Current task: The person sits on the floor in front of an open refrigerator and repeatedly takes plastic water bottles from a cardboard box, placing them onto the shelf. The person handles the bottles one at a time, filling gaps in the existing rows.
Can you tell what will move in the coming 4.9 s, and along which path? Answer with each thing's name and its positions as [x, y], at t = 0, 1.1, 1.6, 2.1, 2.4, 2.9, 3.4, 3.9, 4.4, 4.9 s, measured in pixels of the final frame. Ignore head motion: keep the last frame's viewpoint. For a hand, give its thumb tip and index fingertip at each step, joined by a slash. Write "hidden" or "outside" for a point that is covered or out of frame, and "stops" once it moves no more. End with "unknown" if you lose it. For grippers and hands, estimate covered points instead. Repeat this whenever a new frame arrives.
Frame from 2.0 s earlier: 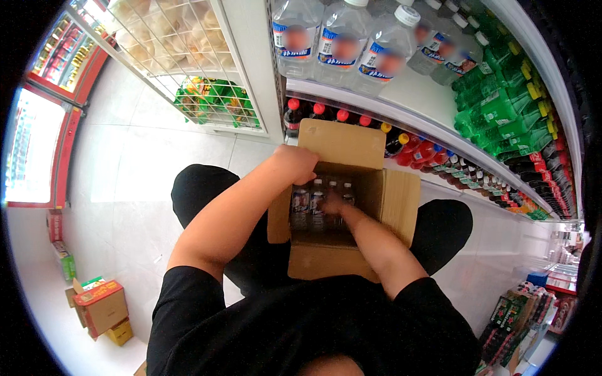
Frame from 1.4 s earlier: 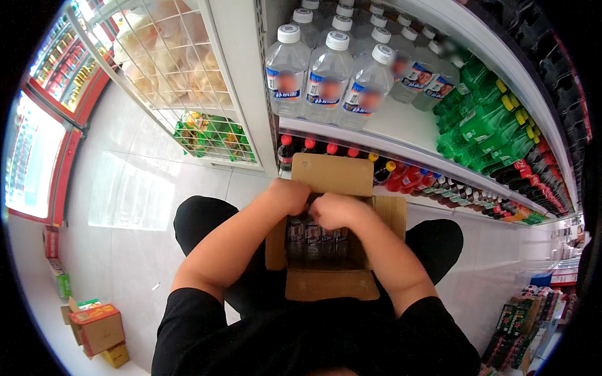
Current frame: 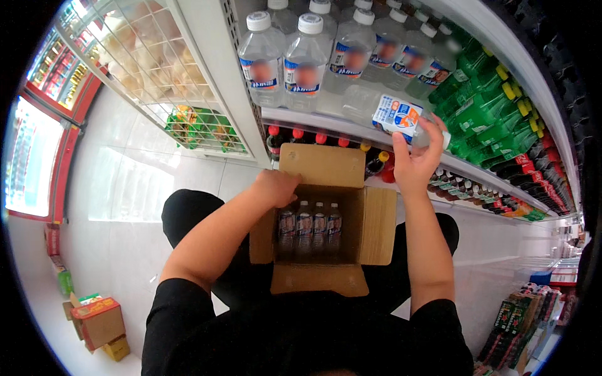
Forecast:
clear water bottle with blue label: [393, 115] [345, 220] [335, 233] [329, 230] [332, 229] stops
clear water bottle with blue label: [351, 53] [351, 53] [351, 53] [351, 53] [351, 53] [351, 53] [334, 58] [359, 74] [412, 120] [414, 128]
right hand: [396, 133]/[420, 119] [331, 208]/[329, 192] [321, 221]/[321, 208] [322, 222]/[327, 211] [325, 222]/[330, 211] [314, 238]/[318, 231] [358, 58]/[357, 28] [358, 71]/[365, 37] [413, 126]/[444, 109] [432, 142]/[448, 131]

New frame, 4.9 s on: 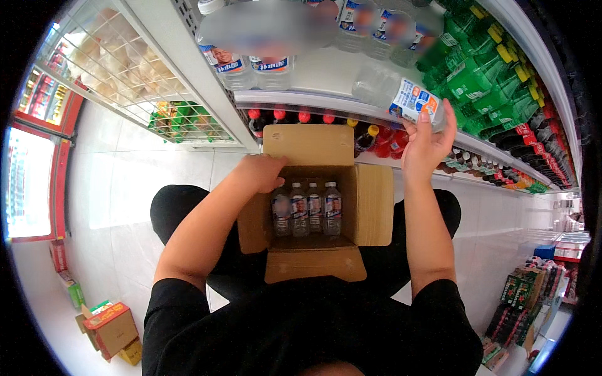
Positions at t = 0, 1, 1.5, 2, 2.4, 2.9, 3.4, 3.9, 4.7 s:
clear water bottle with blue label: [402, 98] [320, 207] [320, 211] [318, 211] [319, 214] [313, 211] [316, 206] stops
left hand: [281, 183]/[283, 164] [280, 183]/[280, 165] [283, 185]/[280, 168] [282, 184]/[283, 166] [283, 183]/[281, 167] [284, 184]/[284, 165] [286, 181]/[282, 165] [257, 158]/[261, 133] [241, 60]/[234, 19]
right hand: [424, 113]/[442, 101] [310, 198]/[311, 181] [322, 215]/[310, 189] [320, 214]/[310, 190] [316, 207]/[313, 184] [321, 220]/[312, 191] [316, 222]/[310, 196] [354, 188]/[349, 167] [360, 197]/[349, 177]

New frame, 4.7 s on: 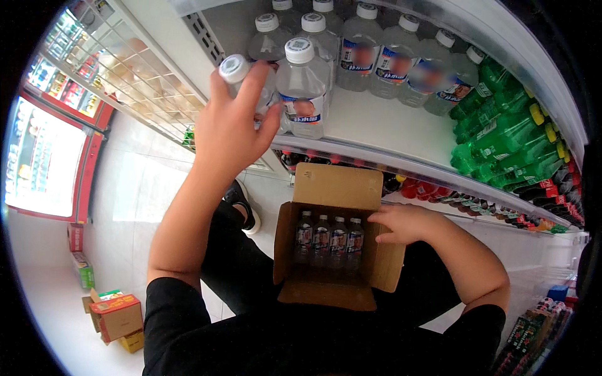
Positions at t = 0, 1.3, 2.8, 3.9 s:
clear water bottle with blue label: [252, 94] [326, 234] [315, 240] [299, 240]
left hand: [272, 107]/[264, 65] [335, 233]/[341, 207] [296, 194]/[309, 177] [295, 143]/[297, 128]
right hand: [379, 241]/[372, 219] [316, 242]/[324, 208] [315, 251]/[314, 237] [346, 230]/[343, 212]

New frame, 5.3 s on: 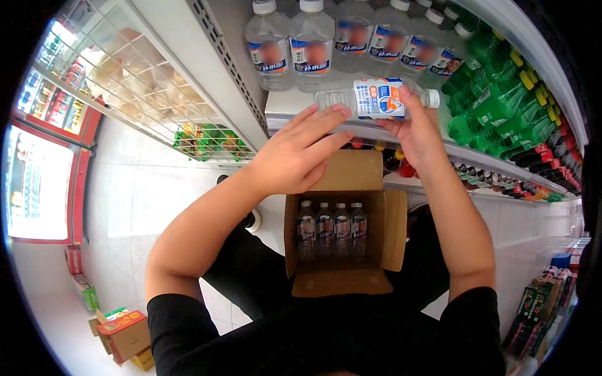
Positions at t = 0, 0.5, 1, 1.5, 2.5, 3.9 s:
clear water bottle with blue label: [374, 99] [375, 170] [350, 236] [360, 232] [366, 229] [366, 229]
clear water bottle with blue label: [268, 50] [268, 50] [268, 50] [268, 50] [268, 50] [317, 117]
clear water bottle with blue label: [311, 50] [311, 50] [311, 50] [311, 50] [311, 50] [374, 127]
left hand: [318, 159]/[349, 133] [297, 137]/[311, 110] [297, 131]/[309, 110] [296, 134]/[307, 112] [291, 99]/[254, 59] [330, 135]/[315, 87]
right hand: [403, 87]/[392, 86] [376, 156]/[395, 112] [339, 231]/[334, 215] [350, 227]/[357, 215] [378, 116]/[368, 105] [351, 146]/[363, 94]

